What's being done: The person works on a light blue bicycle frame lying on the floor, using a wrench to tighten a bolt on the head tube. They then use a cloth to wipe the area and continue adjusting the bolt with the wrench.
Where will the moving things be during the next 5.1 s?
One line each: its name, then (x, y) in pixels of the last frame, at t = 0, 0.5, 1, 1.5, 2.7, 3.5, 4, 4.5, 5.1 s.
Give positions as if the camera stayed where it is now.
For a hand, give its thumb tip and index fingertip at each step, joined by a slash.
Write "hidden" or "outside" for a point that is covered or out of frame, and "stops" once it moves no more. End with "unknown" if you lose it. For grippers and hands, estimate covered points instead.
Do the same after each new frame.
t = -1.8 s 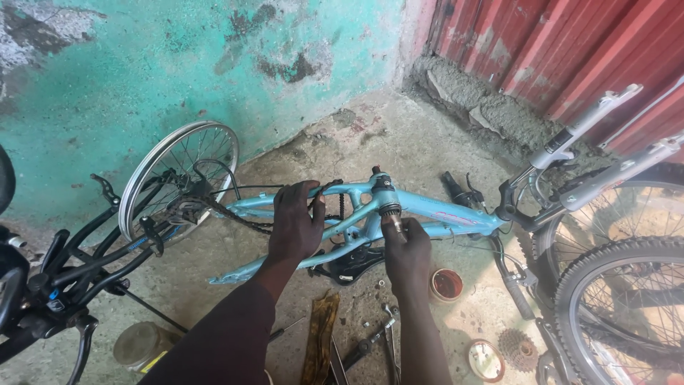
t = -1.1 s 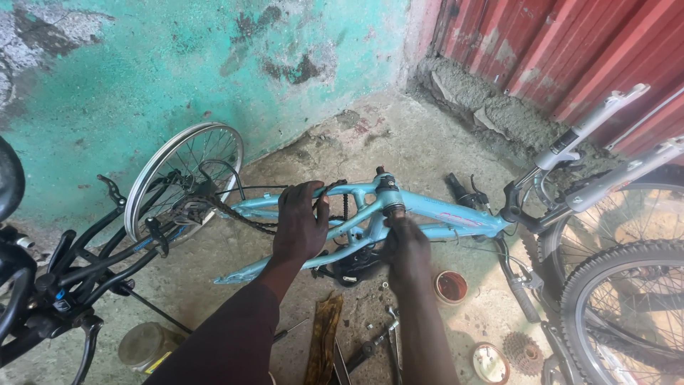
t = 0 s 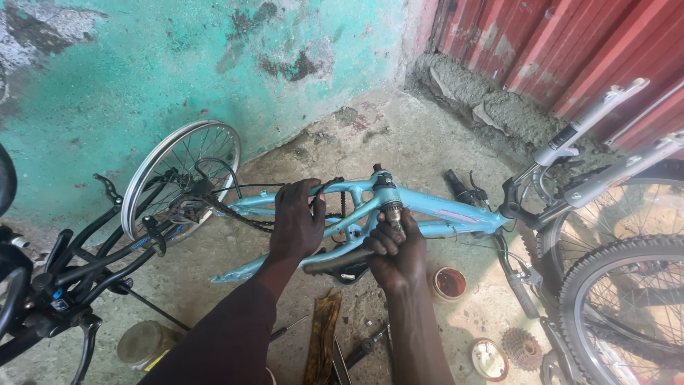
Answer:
splined metal socket wrench: (391, 228) (399, 225) (392, 223) (398, 249) (397, 230) (398, 220) (402, 222) (420, 244) (421, 225)
right hand: (407, 210)/(387, 215) (389, 214)/(397, 220) (400, 208)/(384, 219) (420, 222)/(398, 226) (402, 210)/(384, 224) (394, 202)/(387, 218) (389, 203)/(400, 213) (413, 217)/(436, 212) (401, 212)/(397, 214)

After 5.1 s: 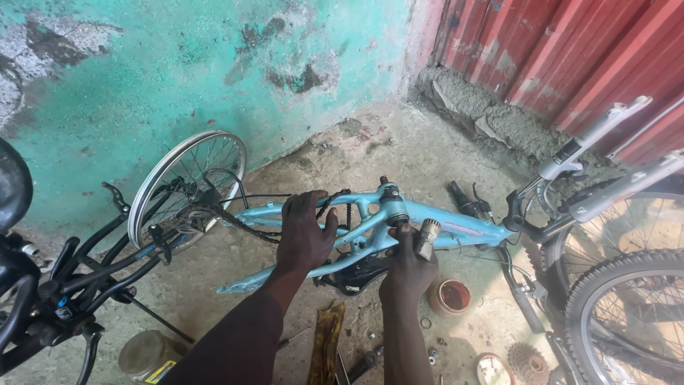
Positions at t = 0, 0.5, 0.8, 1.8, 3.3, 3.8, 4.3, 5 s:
splined metal socket wrench: (426, 241) (423, 250) (414, 247) (406, 241) (428, 239) (412, 233) (435, 247) (416, 240)
right hand: (406, 228)/(403, 229) (420, 239)/(403, 255) (406, 240)/(408, 256) (395, 236)/(406, 250) (413, 217)/(407, 230) (382, 222)/(402, 224) (420, 229)/(416, 232) (403, 229)/(405, 235)

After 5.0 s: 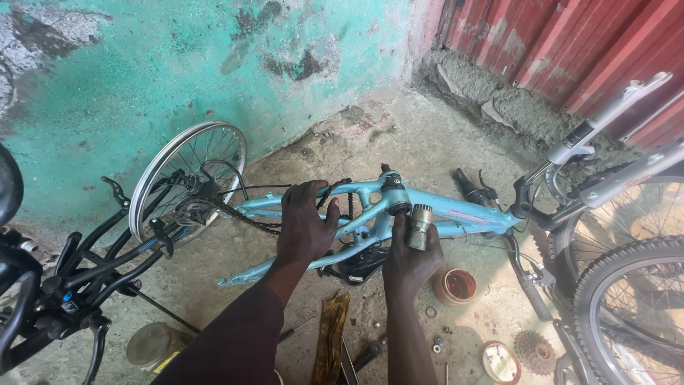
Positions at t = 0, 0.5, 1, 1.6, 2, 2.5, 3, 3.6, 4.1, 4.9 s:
splined metal socket wrench: (419, 229) (423, 229) (423, 222) (430, 243) (426, 229) (430, 232) (427, 229) (424, 241) (408, 233) (408, 230)
left hand: (336, 200)/(327, 183) (335, 201)/(326, 183) (336, 201)/(327, 183) (335, 201)/(326, 184) (334, 201)/(326, 185) (372, 185)/(373, 155) (375, 182)/(383, 158) (375, 184)/(382, 163) stops
right hand: (405, 218)/(407, 224) (409, 213)/(404, 221) (409, 215)/(401, 229) (419, 229)/(404, 242) (411, 216)/(405, 218) (411, 220)/(415, 222) (410, 218)/(411, 220) (431, 234)/(407, 244) (402, 226)/(402, 246) (413, 220)/(404, 243)

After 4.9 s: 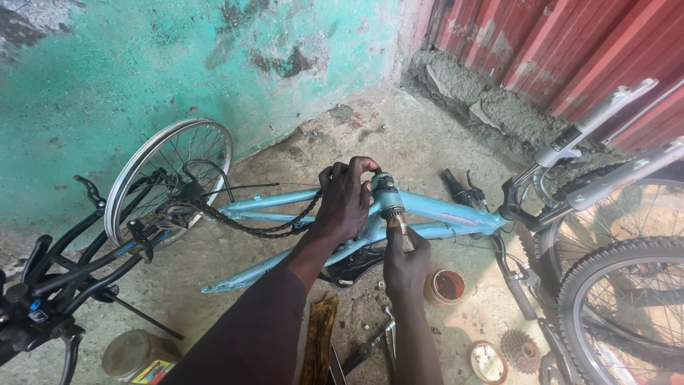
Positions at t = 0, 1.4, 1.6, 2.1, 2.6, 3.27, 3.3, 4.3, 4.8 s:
light blue bicycle frame: (374, 218) (359, 276) (359, 286) (357, 300) (355, 304) (372, 241) (371, 237) (379, 219) (378, 216)
splined metal socket wrench: (400, 232) (387, 310) (389, 321) (388, 332) (388, 334) (398, 274) (399, 268) (412, 254) (401, 236)
bottom bracket cup and spindle: (392, 212) (388, 291) (389, 302) (387, 315) (387, 319) (393, 250) (393, 243) (396, 214) (395, 213)
left hand: (366, 184)/(374, 166) (350, 268)/(340, 235) (349, 282)/(338, 247) (346, 300)/(338, 262) (345, 305)/(337, 264) (359, 227)/(357, 197) (359, 222)/(356, 193) (366, 188)/(368, 173) (365, 188)/(375, 165)
right hand: (404, 222)/(395, 245) (405, 311)/(385, 322) (409, 326)/(382, 329) (403, 336)/(383, 330) (402, 341)/(383, 337) (396, 268)/(392, 270) (396, 262)/(398, 266) (410, 242)/(413, 251) (396, 227)/(392, 243)

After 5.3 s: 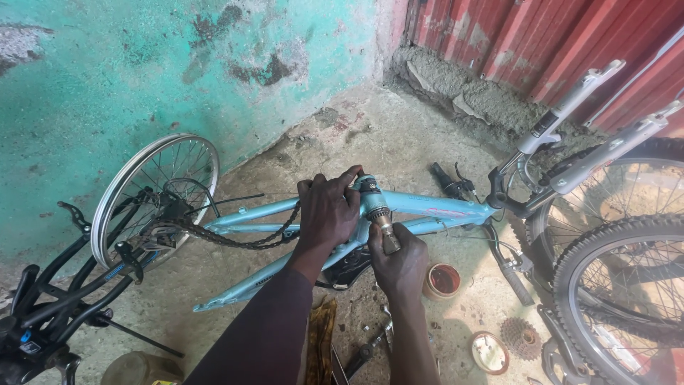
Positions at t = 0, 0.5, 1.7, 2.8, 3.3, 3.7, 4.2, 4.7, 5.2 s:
splined metal socket wrench: (387, 234) (388, 231) (410, 229) (406, 227) (390, 248) (395, 251) (387, 237) (390, 247) (391, 247)
right hand: (378, 224)/(383, 245) (383, 218)/(381, 240) (388, 216)/(386, 225) (384, 218)/(383, 225) (381, 238)/(381, 241) (389, 246)/(387, 244) (385, 231)/(388, 235) (385, 241)/(392, 244) (388, 241)/(397, 247)

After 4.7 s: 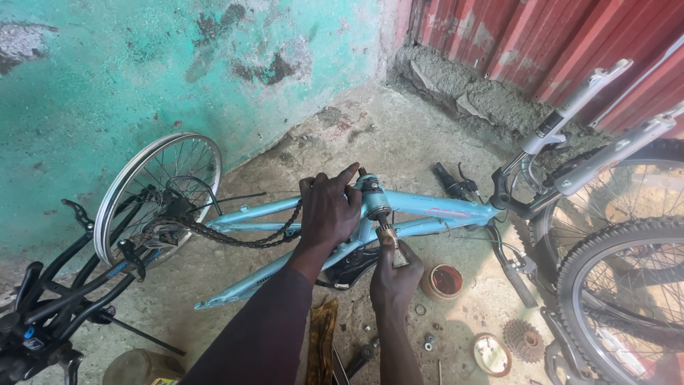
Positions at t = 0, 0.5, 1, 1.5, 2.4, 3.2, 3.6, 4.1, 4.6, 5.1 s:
splined metal socket wrench: (392, 246) (394, 246) (387, 236) (390, 232) (391, 233) (390, 233) (388, 233) (390, 231) (382, 231) (389, 233)
right hand: (387, 240)/(394, 243) (390, 240)/(399, 246) (382, 228)/(385, 243) (379, 227)/(393, 242) (397, 226)/(387, 257) (372, 226)/(390, 242) (371, 227)/(388, 244) (383, 222)/(387, 244) (403, 218)/(395, 251) (379, 225)/(383, 248)

